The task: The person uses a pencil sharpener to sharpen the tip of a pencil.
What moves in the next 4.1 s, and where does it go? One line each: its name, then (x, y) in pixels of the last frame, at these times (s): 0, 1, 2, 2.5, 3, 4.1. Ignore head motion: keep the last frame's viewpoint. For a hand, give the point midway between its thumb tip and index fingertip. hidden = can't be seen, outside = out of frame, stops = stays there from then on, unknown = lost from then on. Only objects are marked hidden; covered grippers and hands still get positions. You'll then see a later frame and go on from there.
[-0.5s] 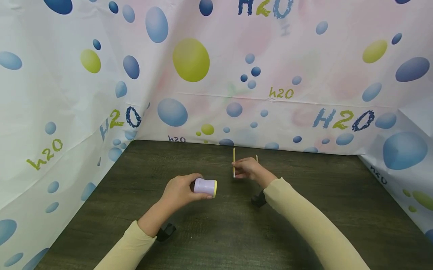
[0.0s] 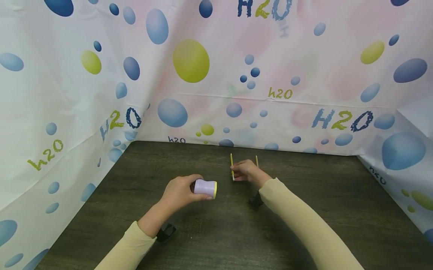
lavender pencil sharpener with yellow lid: (205, 188) (205, 189) (204, 189) (201, 185) (199, 182) (196, 165)
left hand: (205, 191) (205, 191) (204, 190) (202, 187) (200, 185) (197, 165)
right hand: (232, 168) (231, 170) (230, 171) (233, 168) (234, 170) (232, 185)

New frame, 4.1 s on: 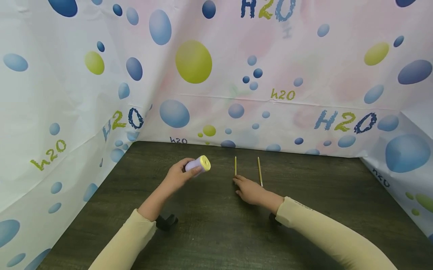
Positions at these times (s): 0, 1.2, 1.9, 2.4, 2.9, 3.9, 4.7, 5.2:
lavender pencil sharpener with yellow lid: (198, 166) (206, 143) (208, 140) (208, 143) (214, 146) (218, 156) stops
left hand: (199, 166) (206, 142) (207, 138) (209, 140) (213, 144) (217, 154) (216, 157) (216, 158)

